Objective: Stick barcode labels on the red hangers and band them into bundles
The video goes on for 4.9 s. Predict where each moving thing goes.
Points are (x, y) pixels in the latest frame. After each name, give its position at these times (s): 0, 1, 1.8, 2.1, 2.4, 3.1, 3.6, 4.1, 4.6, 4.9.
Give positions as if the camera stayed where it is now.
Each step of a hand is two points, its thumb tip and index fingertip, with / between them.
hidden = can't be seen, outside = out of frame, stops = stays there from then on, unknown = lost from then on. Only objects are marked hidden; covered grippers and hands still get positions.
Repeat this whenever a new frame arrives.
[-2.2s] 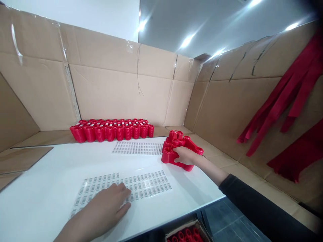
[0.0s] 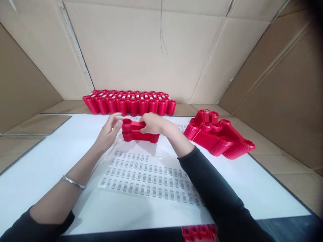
small bunch of red hangers: (138, 125) (140, 130) (144, 134) (144, 142) stops
left hand: (122, 122)/(122, 115) (118, 118)/(124, 115) (141, 159)/(142, 155) (140, 161)/(142, 160) (141, 160)/(141, 159) (128, 164)/(128, 161) (122, 165)/(121, 161) (129, 161)/(130, 159) stops
right hand: (142, 132)/(143, 131) (162, 137)/(156, 141) (158, 148)/(151, 147) (156, 156)/(151, 153) stops

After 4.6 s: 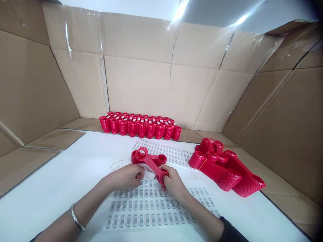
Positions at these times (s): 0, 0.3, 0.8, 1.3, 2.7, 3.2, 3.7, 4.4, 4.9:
small bunch of red hangers: (152, 165) (153, 165) (153, 166) (154, 165) (153, 162) (153, 164) (153, 164) (159, 160) (151, 175)
left hand: (137, 184)/(138, 183) (138, 183)/(140, 182) (120, 186)/(123, 183) (118, 186)/(124, 182) (153, 163)/(148, 170) (153, 165)/(148, 170) (154, 168)/(145, 168) (140, 164)/(142, 166) (139, 182)/(142, 182)
right hand: (163, 181)/(158, 177) (164, 181)/(158, 177) (164, 180)/(159, 177) (164, 180)/(158, 177) (165, 178)/(156, 173) (166, 179)/(159, 176) (164, 181)/(157, 179) (172, 174)/(162, 166) (164, 185)/(154, 181)

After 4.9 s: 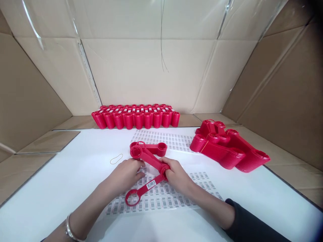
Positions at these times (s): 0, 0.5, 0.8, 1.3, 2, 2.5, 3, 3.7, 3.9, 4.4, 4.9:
small bunch of red hangers: (152, 165) (155, 164) (155, 163) (154, 163) (155, 164) (154, 161) (153, 167) (153, 169) (153, 169) (154, 170) (151, 173)
left hand: (141, 173)/(144, 172) (150, 163)/(146, 169) (151, 157)/(147, 163) (152, 157)/(148, 163) (149, 154)/(140, 151) (133, 149)/(136, 145) (139, 171)/(138, 176) (150, 158)/(145, 162) (151, 159)/(147, 163) (149, 157)/(147, 163) (141, 148)/(136, 142)
right hand: (166, 172)/(156, 170) (166, 170)/(156, 168) (167, 170)/(156, 167) (167, 170)/(156, 168) (166, 173)/(153, 168) (169, 170)/(156, 164) (166, 173)/(155, 170) (167, 173)/(155, 169) (167, 173)/(154, 168) (166, 174)/(153, 169) (165, 176)/(149, 170)

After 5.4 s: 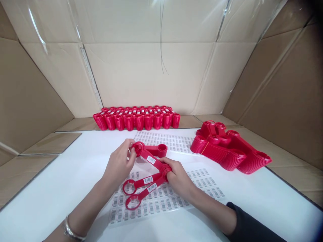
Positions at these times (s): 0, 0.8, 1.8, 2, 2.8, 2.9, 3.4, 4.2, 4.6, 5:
small bunch of red hangers: (152, 171) (151, 176) (150, 179) (150, 179) (151, 173) (152, 173) (150, 178) stops
left hand: (134, 149)/(136, 147) (135, 175)/(136, 178) (150, 161)/(146, 166) (149, 162)/(146, 166) (134, 148)/(136, 146) (133, 150)/(135, 147) (131, 171)/(134, 171) (148, 162)/(144, 169) (148, 159)/(145, 165) (147, 160)/(145, 166)
right hand: (166, 173)/(152, 166) (165, 178)/(151, 173) (164, 178)/(150, 173) (164, 178)/(151, 174) (167, 176)/(151, 166) (167, 175)/(151, 165) (164, 179)/(150, 173) stops

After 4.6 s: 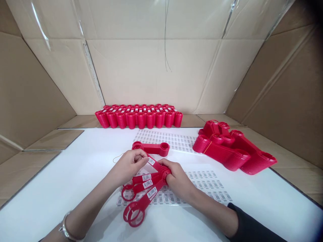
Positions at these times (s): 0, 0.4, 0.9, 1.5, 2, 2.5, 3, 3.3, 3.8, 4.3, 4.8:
small bunch of red hangers: (152, 177) (152, 177) (151, 175) (154, 164) (160, 162) (159, 163) (155, 175) (153, 164) (147, 170) (149, 170) (143, 166)
red hanger: hidden hidden hidden hidden hidden hidden hidden hidden (147, 163) (132, 141) (115, 146)
left hand: (150, 157)/(147, 163) (150, 158)/(148, 164) (142, 146)/(134, 141) (138, 147)/(140, 141) (143, 157)/(152, 159) unknown
right hand: (167, 177)/(153, 172) (167, 177)/(152, 171) (168, 176)/(152, 167) (173, 167)/(159, 157) (177, 164)/(165, 153) (175, 160)/(166, 151) (172, 167)/(159, 157) (175, 170)/(159, 162) (167, 161)/(158, 162) (142, 140)/(137, 140) (149, 170)/(150, 169)

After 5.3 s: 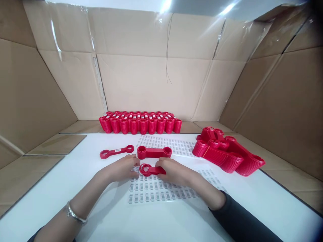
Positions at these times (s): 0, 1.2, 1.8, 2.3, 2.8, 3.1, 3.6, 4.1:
small bunch of red hangers: (154, 170) (161, 164) (166, 157) stops
red hanger: hidden (160, 165) (158, 163) (155, 160) (157, 160) (157, 161) stops
left hand: (139, 176)/(139, 170) (147, 181)/(147, 183) (153, 168)/(150, 173) (151, 157)/(148, 162) (152, 160)/(151, 163) stops
right hand: (160, 175)/(159, 175) (166, 167)/(162, 167) (163, 172)/(156, 167) (161, 167)/(156, 165) (161, 165)/(158, 166) (159, 166)/(157, 168) stops

